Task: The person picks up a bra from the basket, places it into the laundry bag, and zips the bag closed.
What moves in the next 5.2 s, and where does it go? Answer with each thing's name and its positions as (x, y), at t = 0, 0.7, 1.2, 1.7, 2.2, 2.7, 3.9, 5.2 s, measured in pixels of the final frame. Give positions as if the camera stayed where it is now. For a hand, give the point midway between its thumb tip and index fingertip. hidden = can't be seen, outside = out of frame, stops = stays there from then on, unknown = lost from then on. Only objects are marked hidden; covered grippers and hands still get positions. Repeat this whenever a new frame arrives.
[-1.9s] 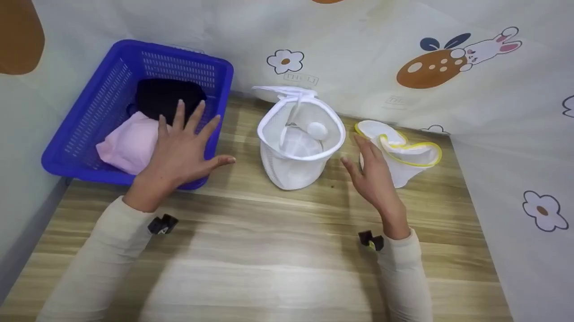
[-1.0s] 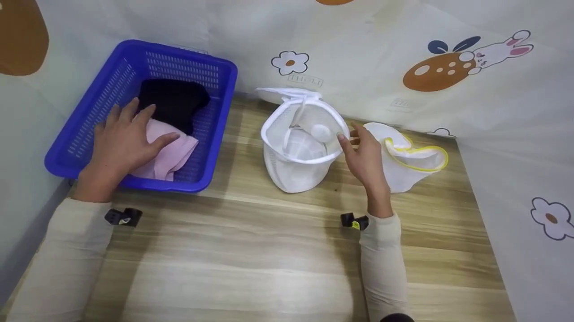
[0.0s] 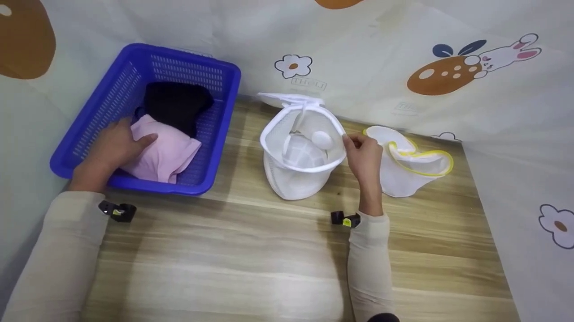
pink bra: (161, 150) (161, 153) (163, 156) (164, 155) (164, 154) (165, 153) (164, 143) (176, 106)
left hand: (140, 127) (143, 143) (148, 154) (146, 152) (149, 153) (149, 143) (148, 132) (156, 96)

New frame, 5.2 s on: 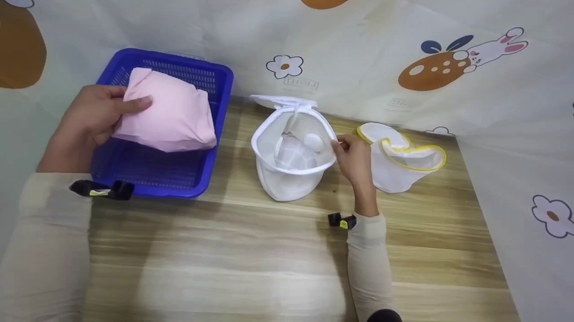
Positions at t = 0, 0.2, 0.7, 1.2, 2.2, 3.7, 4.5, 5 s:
pink bra: (168, 111) (179, 108) (206, 107) (228, 107) (272, 119) (293, 138) (288, 143) (292, 147)
left hand: (148, 102) (161, 98) (189, 97) (213, 98) (258, 110) (286, 131) (284, 139) (290, 145)

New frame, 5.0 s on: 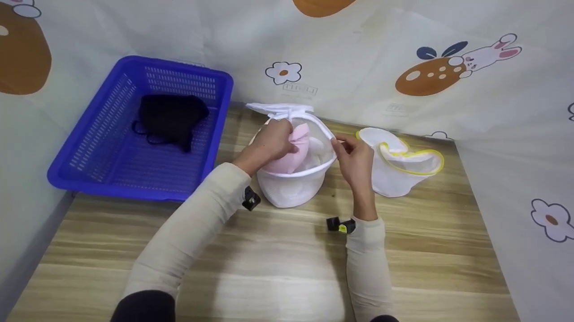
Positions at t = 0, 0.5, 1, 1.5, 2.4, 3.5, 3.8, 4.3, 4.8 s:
pink bra: (291, 151) (298, 158) (301, 159) (297, 156) (295, 156) (289, 155) stops
left hand: (289, 150) (299, 161) (300, 158) (293, 148) (289, 151) (265, 114) (255, 112) stops

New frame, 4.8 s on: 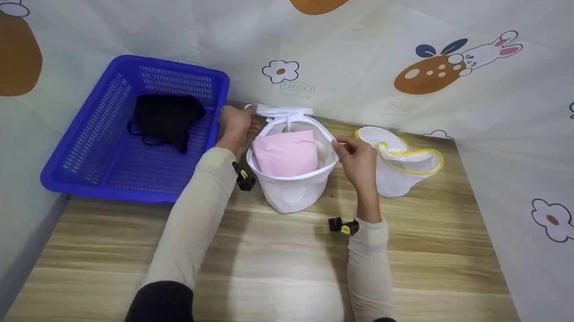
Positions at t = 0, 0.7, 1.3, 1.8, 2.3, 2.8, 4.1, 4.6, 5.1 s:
left hand: (251, 113) (254, 118) (260, 104) (261, 113) (257, 116) (257, 117) (260, 107) (259, 100) (263, 97)

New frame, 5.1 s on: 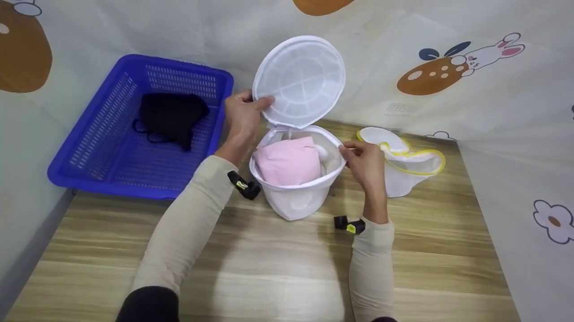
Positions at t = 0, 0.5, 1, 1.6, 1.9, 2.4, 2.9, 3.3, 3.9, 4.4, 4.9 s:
left hand: (267, 97) (273, 105) (272, 113) (275, 119) (277, 121) (277, 129) (276, 135) (271, 136) (270, 147) (271, 139) (280, 143)

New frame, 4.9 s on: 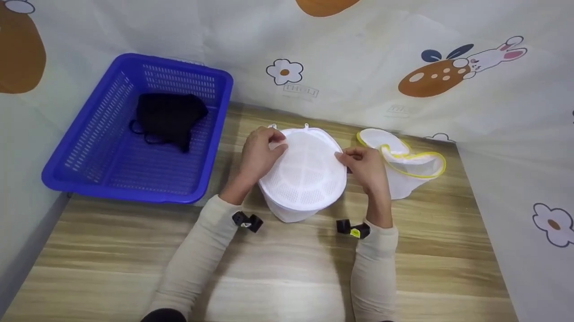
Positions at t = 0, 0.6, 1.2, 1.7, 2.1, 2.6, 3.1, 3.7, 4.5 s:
white mesh laundry bag with white-trimmed lid: (300, 173) (298, 175) (296, 175) (297, 177) (298, 180) (300, 180) (298, 182) (297, 185) (295, 185)
right hand: (335, 157) (329, 160) (326, 156) (304, 135) (295, 135) (307, 135) (310, 139) (312, 142) (312, 145)

